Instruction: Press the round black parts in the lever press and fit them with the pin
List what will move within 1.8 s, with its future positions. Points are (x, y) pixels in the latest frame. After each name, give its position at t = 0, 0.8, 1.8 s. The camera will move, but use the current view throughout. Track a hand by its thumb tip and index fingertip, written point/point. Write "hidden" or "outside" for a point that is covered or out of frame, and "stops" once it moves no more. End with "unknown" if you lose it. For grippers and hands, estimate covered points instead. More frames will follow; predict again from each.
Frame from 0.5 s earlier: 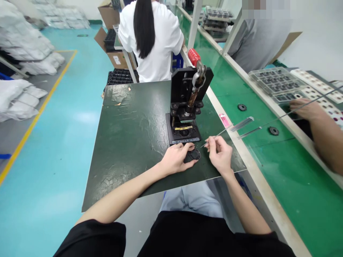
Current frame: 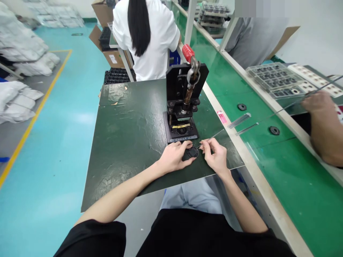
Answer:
round black part: (191, 152) (191, 153) (182, 164)
thin metal pin: (212, 138) (206, 142) (225, 150)
left hand: (169, 159)/(167, 146) (167, 158)/(166, 145) (162, 152)/(160, 143)
right hand: (179, 142)/(178, 148) (175, 145)/(174, 151) (188, 134)/(181, 136)

